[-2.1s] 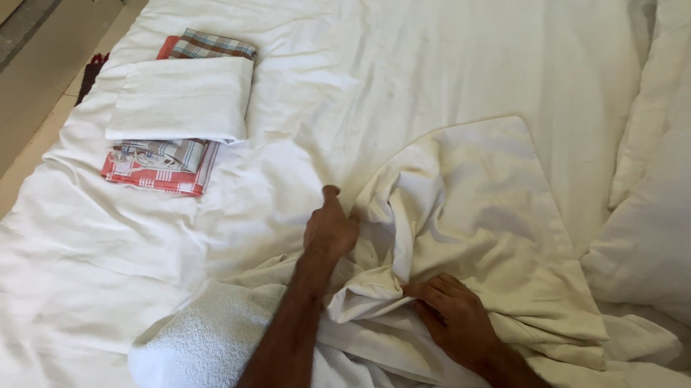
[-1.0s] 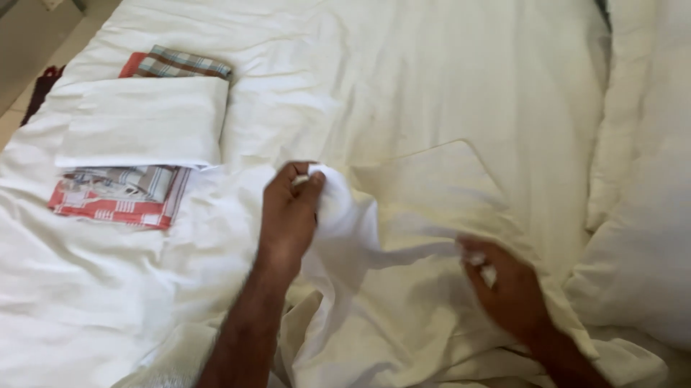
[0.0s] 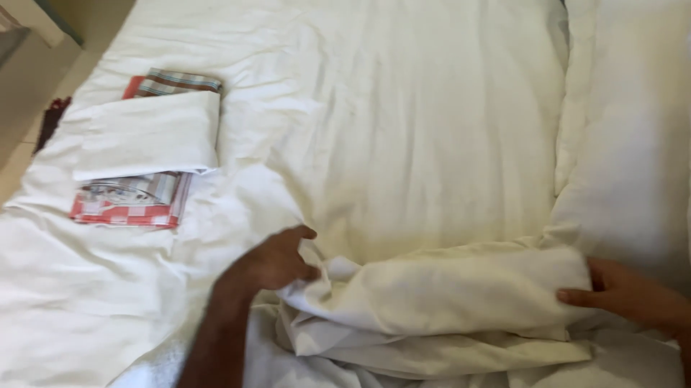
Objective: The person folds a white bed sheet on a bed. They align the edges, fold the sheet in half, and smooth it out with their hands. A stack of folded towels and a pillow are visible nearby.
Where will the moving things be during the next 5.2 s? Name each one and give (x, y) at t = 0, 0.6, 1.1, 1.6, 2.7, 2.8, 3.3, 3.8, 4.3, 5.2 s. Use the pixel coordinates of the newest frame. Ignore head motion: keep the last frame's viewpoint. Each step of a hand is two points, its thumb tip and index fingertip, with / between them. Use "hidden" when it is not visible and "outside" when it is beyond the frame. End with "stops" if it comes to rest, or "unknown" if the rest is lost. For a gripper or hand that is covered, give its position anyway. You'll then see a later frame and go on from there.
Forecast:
white striped sheet (pillowcase-sized): (443, 302) (421, 322) (416, 6) (394, 70) (370, 169) (372, 169) (368, 154) (379, 169) (380, 164) (375, 161)
left hand: (318, 266)/(311, 237) (331, 312)/(331, 300) (316, 51)/(310, 49) (223, 98)/(223, 102) (272, 236)/(244, 243) (276, 240)/(244, 236) (259, 206)/(251, 208) (277, 275)/(269, 257) (337, 229)/(324, 200) (379, 247)/(367, 207)
right hand: (550, 290)/(561, 269) (506, 321)/(512, 325) (517, 66)/(508, 77) (564, 196)/(555, 186) (508, 256)/(506, 260) (507, 246)/(509, 250) (518, 215)/(515, 220) (517, 237)/(523, 227) (455, 231)/(464, 198) (438, 236)/(452, 202)

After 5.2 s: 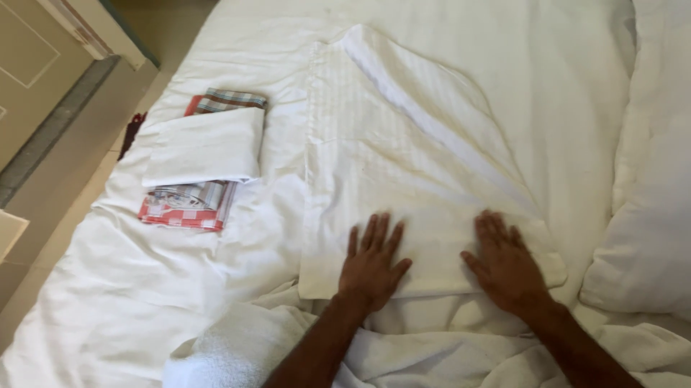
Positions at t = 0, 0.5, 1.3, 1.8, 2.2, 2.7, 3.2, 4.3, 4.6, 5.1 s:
left hand: (406, 259)/(395, 218) (356, 229)/(333, 201) (402, 245)/(392, 210) (359, 229)/(330, 204) (398, 241)/(393, 209) (360, 238)/(333, 212) (351, 251)/(305, 233) (365, 229)/(346, 203) (351, 234)/(326, 211) (346, 256)/(313, 233)
right hand: (469, 251)/(487, 216) (488, 244)/(508, 211) (458, 257)/(474, 218) (478, 247)/(503, 215) (409, 250)/(412, 217) (407, 257)/(424, 218) (430, 278)/(450, 238) (393, 241)/(406, 204) (409, 248)/(425, 212) (435, 272)/(452, 234)

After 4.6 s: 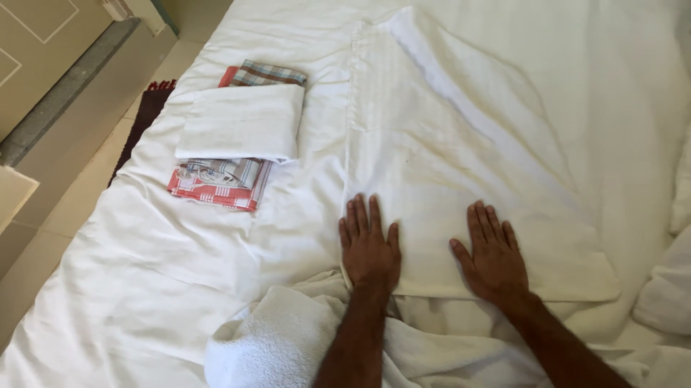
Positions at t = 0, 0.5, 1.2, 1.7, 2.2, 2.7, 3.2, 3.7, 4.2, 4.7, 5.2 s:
white striped sheet (pillowcase-sized): (459, 170) (459, 170) (459, 170) (459, 170) (457, 169) (454, 184) (444, 186) (444, 186) (448, 181) (454, 172) (459, 182)
left hand: (396, 223)/(370, 196) (388, 245)/(355, 218) (386, 250)/(342, 226) (374, 246)/(342, 221) (343, 235)/(334, 240) (331, 256)/(318, 256) (373, 249)/(361, 214) (370, 239)/(332, 211) (414, 239)/(388, 199) (413, 244)/(383, 198) (409, 238)/(372, 199)
right hand: (454, 243)/(475, 207) (481, 272)/(503, 233) (501, 277)/(532, 240) (525, 279)/(564, 244) (595, 272)/(611, 255) (609, 291)/(620, 274) (578, 277)/(600, 248) (545, 277)/(568, 243) (572, 186)/(573, 182) (557, 94)/(558, 105) (557, 164)/(565, 187)

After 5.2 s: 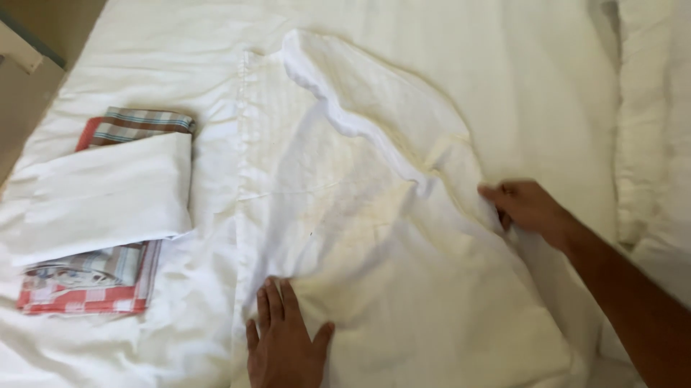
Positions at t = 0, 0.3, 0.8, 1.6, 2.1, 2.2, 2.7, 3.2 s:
white striped sheet (pillowcase-sized): (383, 226) (383, 237) (370, 253) (388, 257) (395, 264) (387, 259) (392, 254) (393, 312)
left hand: (329, 323)/(278, 279) (285, 327)/(234, 298) (255, 363)/(243, 358) (262, 352)/(246, 355) (257, 358)/(247, 358) (260, 369)/(244, 364) (268, 359)/(243, 335) outside
right hand: (483, 189)/(496, 211) (540, 301)/(556, 310) (543, 325)/(554, 337) (580, 322)/(586, 329) (622, 292)/(612, 278) (588, 311)/(582, 296) (544, 305)/(556, 271) outside

